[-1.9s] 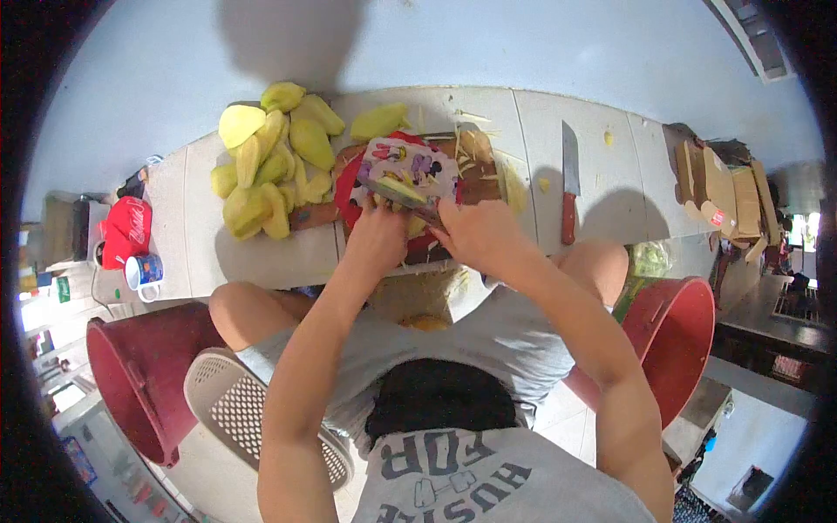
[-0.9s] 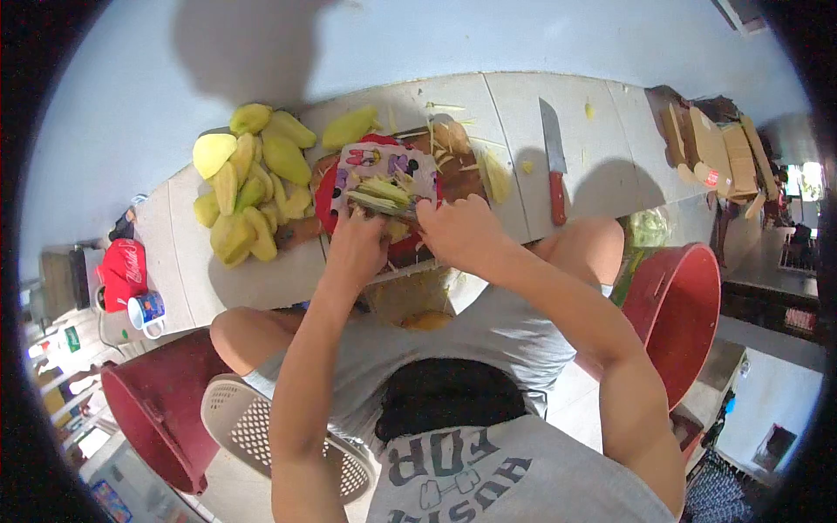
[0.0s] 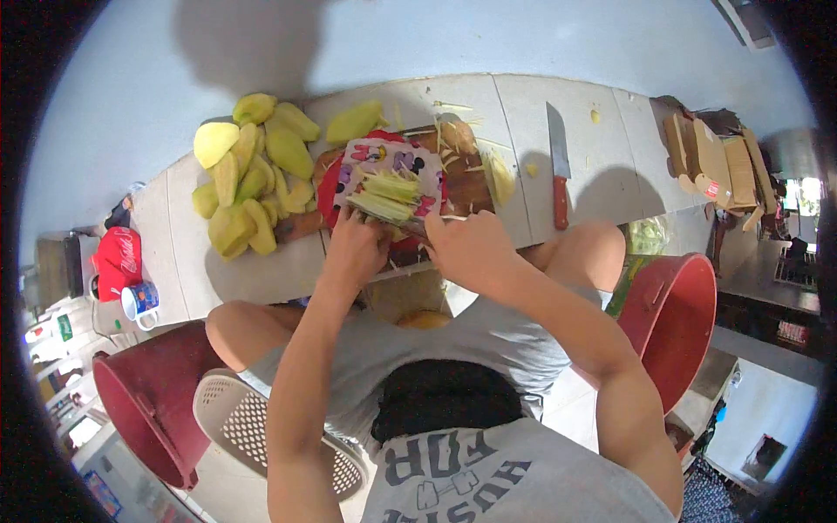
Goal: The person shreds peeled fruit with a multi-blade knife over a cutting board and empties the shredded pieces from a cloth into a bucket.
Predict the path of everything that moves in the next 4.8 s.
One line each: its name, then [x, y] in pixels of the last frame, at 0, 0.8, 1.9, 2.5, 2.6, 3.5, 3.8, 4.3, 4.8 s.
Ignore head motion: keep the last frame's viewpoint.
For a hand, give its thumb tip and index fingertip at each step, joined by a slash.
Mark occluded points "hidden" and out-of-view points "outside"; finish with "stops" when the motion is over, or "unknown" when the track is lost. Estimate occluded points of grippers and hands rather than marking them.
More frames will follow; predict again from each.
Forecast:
multi-blade knife with brown handle: [398, 222] [401, 231] [398, 235] [395, 236] [398, 237] [395, 238] stops
right hand: [438, 238]/[441, 223] [438, 251]/[445, 240] [424, 259]/[438, 244] [422, 259]/[436, 244] [427, 270]/[439, 254] [421, 270]/[436, 258] [422, 276]/[436, 261] [416, 271]/[432, 257] [417, 271]/[431, 257]

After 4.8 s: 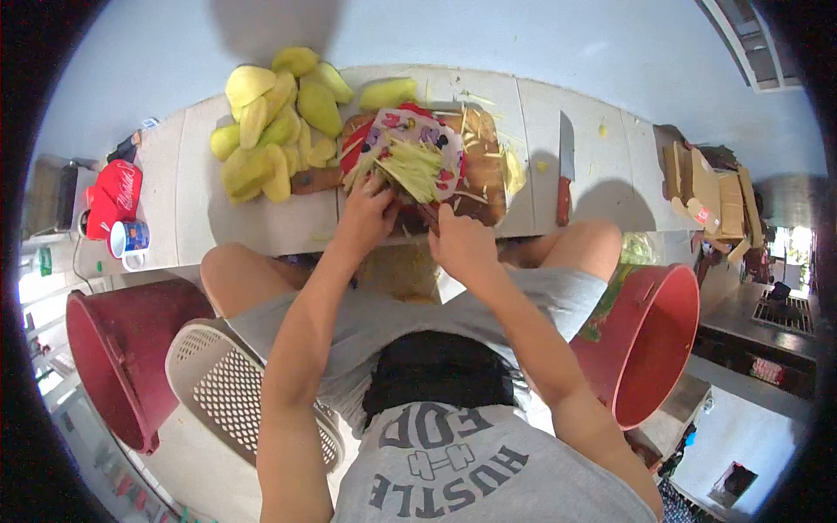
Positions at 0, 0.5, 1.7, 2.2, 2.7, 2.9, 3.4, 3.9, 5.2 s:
multi-blade knife with brown handle: [411, 196] [409, 200] [408, 203] [439, 172] [464, 159] [474, 168] [475, 191] [473, 161] [441, 97]
sliced and shredded fruit pieces: [405, 169] [407, 169] [406, 171] [416, 176] [445, 170] [452, 173] [442, 184] [443, 170] [417, 167]
left hand: [392, 207]/[395, 193] [389, 199]/[395, 187] [384, 208]/[388, 198] [397, 183]/[398, 173] [416, 202]/[445, 178] [422, 200]/[454, 173] [411, 175]/[440, 144] [389, 139]/[385, 114] [382, 159]/[379, 158]
right hand: [432, 235]/[447, 223] [433, 232]/[448, 223] [430, 242]/[445, 231] [459, 214]/[475, 206] [487, 198]/[487, 185] [494, 202]/[495, 189] [498, 231]/[501, 218] [483, 201]/[491, 197] [457, 144]/[462, 136]

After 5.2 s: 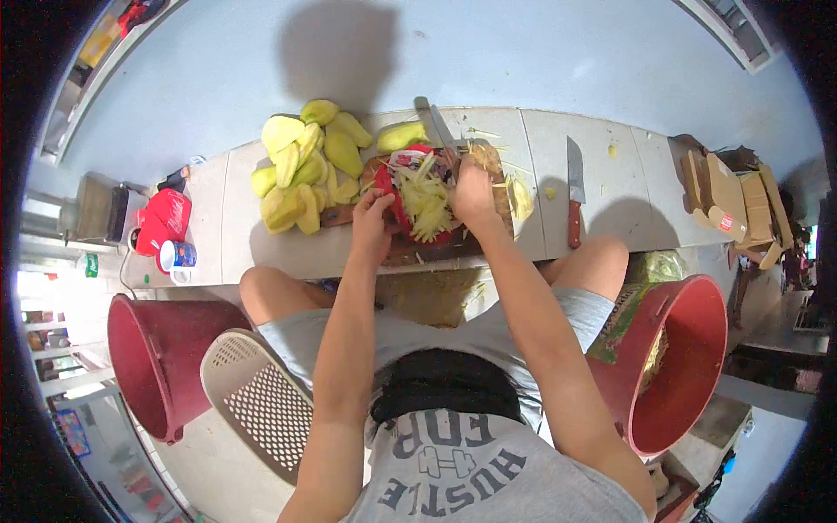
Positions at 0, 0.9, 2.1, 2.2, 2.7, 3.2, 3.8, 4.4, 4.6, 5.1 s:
multi-blade knife with brown handle: [442, 136] [739, 229] [721, 317] [725, 298] [516, 200] [450, 210] [454, 212] [453, 226] [452, 227] [445, 215]
red and pink Minnie Mouse cloth: [416, 194] [647, 227] [469, 152] [447, 141] [431, 201] stops
sliced and shredded fruit pieces: [425, 200] [670, 248] [657, 351] [657, 351] [657, 351] [657, 351] [657, 351] [657, 351] [657, 351] hidden
large peeled green fruit piece: [341, 150] [341, 150] [341, 150] [341, 150] [341, 150] [349, 160] [378, 179] [434, 208] stops
left hand: [390, 194]/[389, 193] [647, 230]/[649, 216] [476, 132]/[477, 130] [442, 132]/[443, 127] [311, 203]/[305, 197] [343, 166]/[358, 146] [379, 153]/[367, 161] [435, 220]/[423, 196] [432, 220]/[427, 201] [427, 222]/[422, 201]
right hand: [460, 178]/[464, 170] [707, 263]/[719, 266] [706, 337]/[709, 340] [706, 325]/[712, 328] [531, 246]/[540, 233] [460, 238]/[474, 232] [460, 241]/[474, 232] [453, 243]/[467, 237] [452, 244]/[467, 239] [454, 254]/[471, 250]

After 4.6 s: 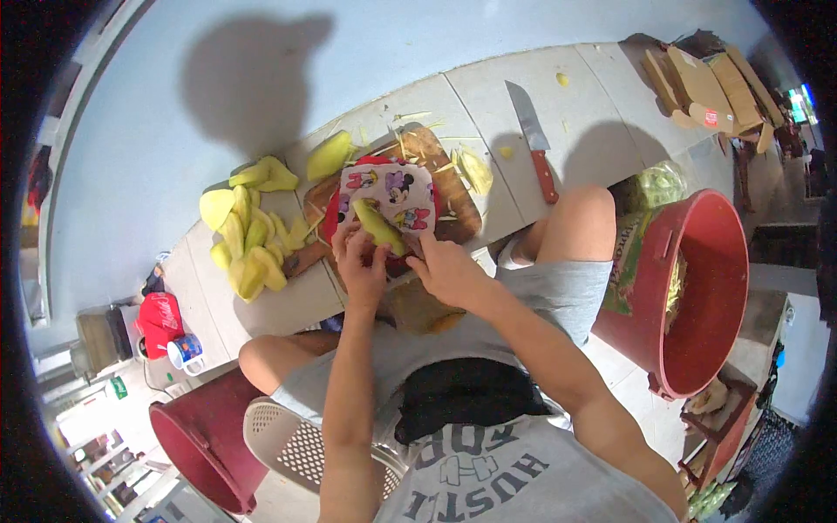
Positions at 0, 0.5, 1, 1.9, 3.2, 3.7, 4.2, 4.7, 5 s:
multi-blade knife with brown handle: [405, 239] [389, 235] [388, 229] [384, 230] [386, 235] [386, 236] [390, 235] [391, 239] [393, 246]
large peeled green fruit piece: [379, 228] [377, 225] [376, 218] [378, 214] [382, 211] stops
right hand: [411, 258]/[426, 245] [412, 273]/[429, 263] [417, 258]/[428, 251] [412, 258]/[424, 248] [422, 268]/[430, 257] [420, 265]/[424, 255] [418, 261]/[426, 250] [413, 261]/[424, 251] [419, 277]/[432, 265]

